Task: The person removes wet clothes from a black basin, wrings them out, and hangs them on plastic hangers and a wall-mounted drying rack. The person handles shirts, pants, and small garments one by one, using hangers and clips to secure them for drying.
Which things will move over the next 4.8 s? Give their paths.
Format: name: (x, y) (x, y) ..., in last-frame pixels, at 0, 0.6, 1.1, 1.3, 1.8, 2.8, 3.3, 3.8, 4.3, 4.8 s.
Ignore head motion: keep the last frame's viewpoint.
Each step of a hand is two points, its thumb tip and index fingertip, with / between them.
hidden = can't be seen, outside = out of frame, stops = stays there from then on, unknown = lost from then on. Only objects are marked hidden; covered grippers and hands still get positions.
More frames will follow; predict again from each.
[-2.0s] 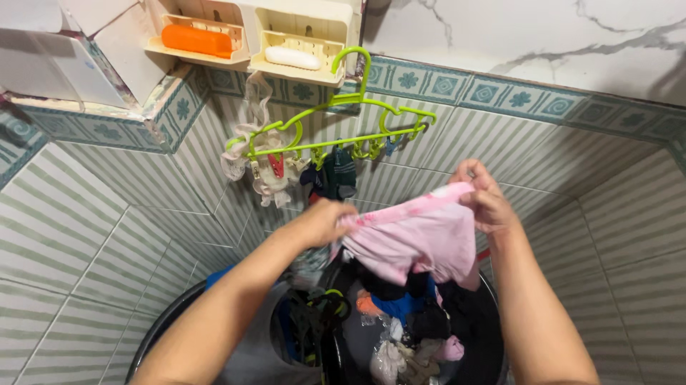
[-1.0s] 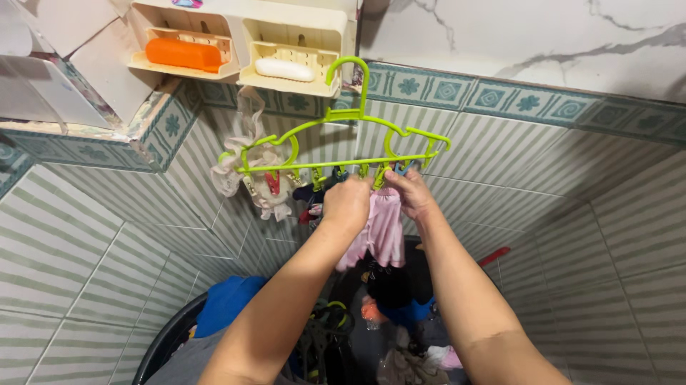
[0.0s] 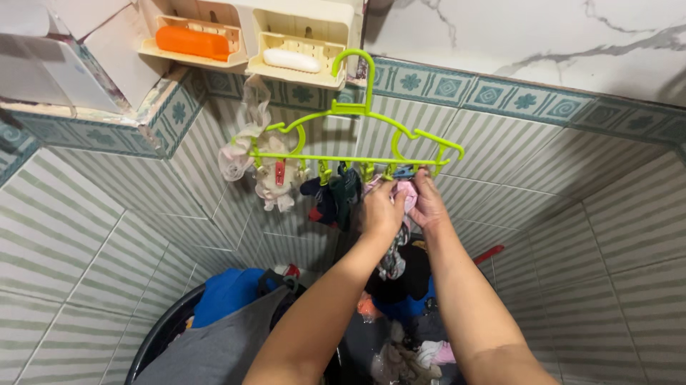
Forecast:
pink underwear: (404, 197) (395, 216) (381, 234) (381, 229) (358, 208) stops
dark floral underwear: (392, 255) (342, 222) (326, 223) (336, 217) (386, 226) (373, 259) (383, 256) (366, 247) (338, 260) (332, 238)
lime green clip hanger: (349, 132) (347, 134) (342, 132) (344, 133) (325, 127) (325, 127) (325, 127) (325, 127) (319, 129) (326, 127)
left hand: (404, 192)/(396, 184) (391, 183)/(384, 185) (386, 186)/(380, 187) (388, 181)/(381, 178) (379, 199)/(374, 184) (384, 229)/(387, 223) (372, 229)/(410, 236) (351, 243)/(333, 213) (348, 240)/(352, 237) (340, 206)/(338, 203)
right hand: (423, 169)/(408, 162) (421, 162)/(411, 164) (412, 164)/(401, 168) (410, 167)/(401, 168) (396, 220)/(394, 213) (431, 226)/(417, 230) (427, 222)/(403, 233) (388, 213)/(395, 201) (339, 174)/(354, 156) (338, 170)/(342, 149)

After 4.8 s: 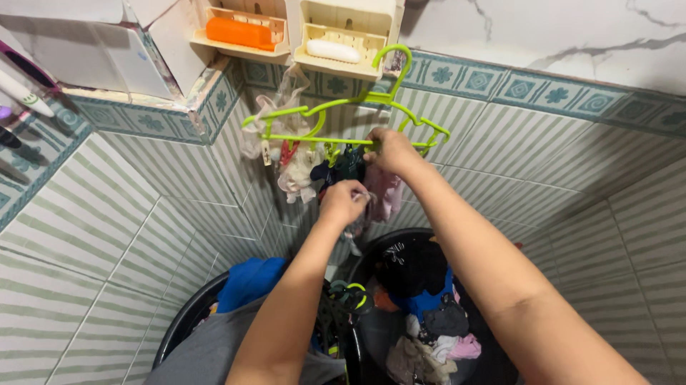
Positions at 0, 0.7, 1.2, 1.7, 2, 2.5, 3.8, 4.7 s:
dark floral underwear: (354, 230) (372, 219) (343, 186) stops
pale pink underwear: (404, 360) (404, 360) (404, 360) (404, 360) (404, 360) (411, 361) (412, 361) (469, 322)
white underwear: (444, 348) (444, 348) (444, 348) (444, 348) (444, 348) (444, 348) (437, 350) (473, 358)
beige underwear: (431, 366) (431, 366) (431, 366) (431, 366) (431, 366) (442, 362) (435, 371) outside
left hand: (367, 196)/(365, 193) (365, 181)/(364, 178) (379, 219)/(349, 195) (416, 355)/(400, 323) (417, 382)/(407, 346) (413, 383)/(417, 360) (417, 363)/(416, 352) (456, 318)/(453, 300)
right hand: (366, 160)/(371, 140) (368, 162)/(374, 154) (430, 198)/(432, 188) (470, 371)/(470, 367) outside/(460, 382) (437, 368)/(452, 364) (449, 370)/(447, 365) (544, 346)/(547, 344)

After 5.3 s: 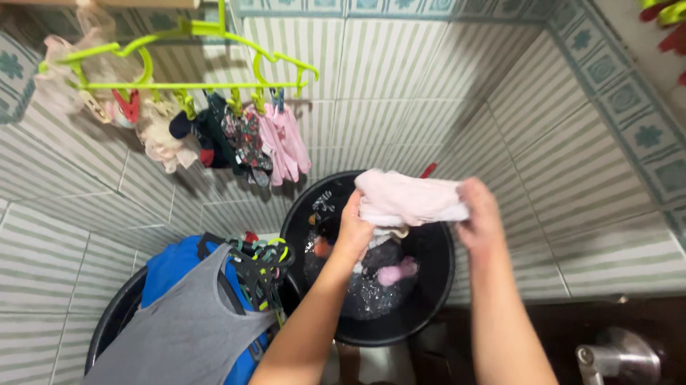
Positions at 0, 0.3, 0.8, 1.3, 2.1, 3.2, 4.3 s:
pale pink underwear: (409, 197) (426, 201) (364, 225) (372, 211) (375, 200) (371, 276) outside
white underwear: (413, 217) (410, 223) (351, 205) (331, 193) hidden hidden (172, 314)
beige underwear: (390, 231) (388, 225) (385, 215) hidden hidden hidden (225, 314)
left hand: (384, 210)/(377, 187) (412, 213)/(402, 189) (324, 190)/(370, 188) (350, 182)/(345, 182) (432, 254)/(432, 248) (408, 290)/(405, 288) (234, 323)/(187, 309)
right hand: (461, 178)/(446, 174) (437, 202)/(411, 185) (370, 218)/(378, 201) (404, 188)/(392, 180) (347, 184)/(361, 193) (345, 266)/(350, 274) (220, 267)/(221, 268)

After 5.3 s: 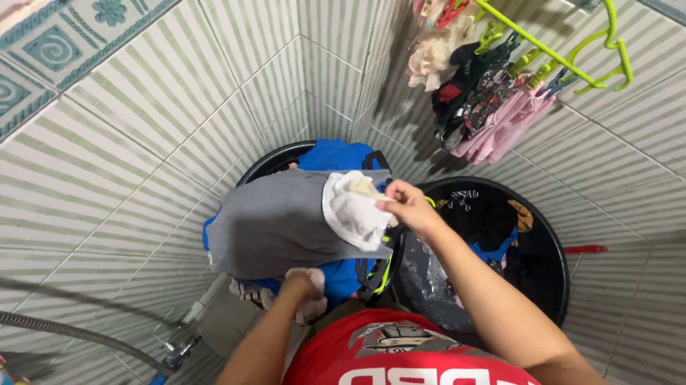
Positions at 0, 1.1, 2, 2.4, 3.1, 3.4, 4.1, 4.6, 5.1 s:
lime green clip hanger: (557, 32) (557, 32) (557, 32) (557, 32) (557, 32) (557, 32) (551, 13) (542, 21) (536, 17)
pale pink underwear: (309, 294) (440, 166) (459, 167) (489, 175) (532, 158) (495, 157) (430, 127) (411, 98) (412, 94)
beige underwear: (367, 189) (374, 229) stops
left hand: (331, 299)/(322, 282) (391, 155)/(398, 152) (515, 134)/(513, 119) (497, 116)/(508, 90) (398, 151)/(399, 149) (400, 111)/(416, 114) (459, 105)/(461, 100) (430, 78)/(435, 75) (420, 77)/(418, 72)
right hand: (380, 207)/(391, 203) (507, 127)/(506, 124) (485, 154)/(490, 131) (470, 172)/(457, 173) outside/(593, 113) (566, 163)/(511, 142) (471, 22)/(473, 14) (433, 35)/(448, 26) (435, 33)/(450, 27)

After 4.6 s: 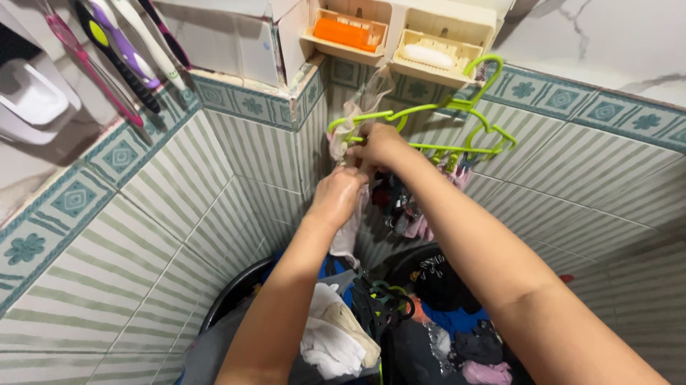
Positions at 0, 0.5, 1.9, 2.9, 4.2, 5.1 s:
pale pink underwear: (349, 230) (347, 216) (362, 214) stops
white underwear: (329, 340) (329, 340) (332, 323) (332, 357) (328, 226) (350, 234)
left hand: (361, 190)/(365, 187) (352, 185)/(349, 181) (328, 316)/(318, 309) (344, 252)/(340, 240) (344, 179)/(340, 179) (346, 174)/(341, 161)
right hand: (351, 151)/(362, 139) (353, 151)/(363, 142) (384, 274)/(385, 269) (351, 282)/(355, 239) (350, 155)/(350, 145) (349, 161)/(356, 154)

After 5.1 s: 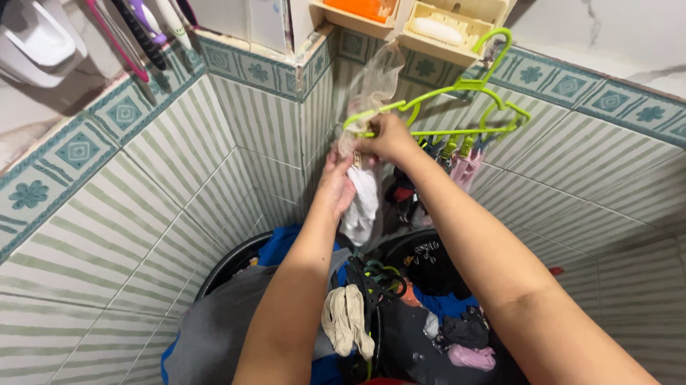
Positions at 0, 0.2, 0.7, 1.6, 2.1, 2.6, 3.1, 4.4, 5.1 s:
lime green clip hanger: (450, 107) (456, 104) (461, 102) (620, 139) (589, 180) (561, 214) (332, 298) outside outside
beige underwear: (346, 321) (346, 321) (346, 321) (346, 321) (342, 299) (311, 278) (200, 337) (443, 283) (658, 357)
left hand: (351, 157)/(347, 145) (348, 163)/(337, 145) (337, 111)/(339, 106) (416, 259)/(384, 204) (364, 326)/(335, 296) (302, 299)/(289, 280) (202, 344)/(212, 317) (475, 305)/(479, 288) outside
right hand: (356, 144)/(363, 137) (391, 133)/(399, 120) (496, 93)/(506, 84) (668, 132)/(678, 133) (662, 135)/(661, 146) (624, 141)/(618, 148) (372, 263)/(371, 270) (560, 311)/(561, 303) outside

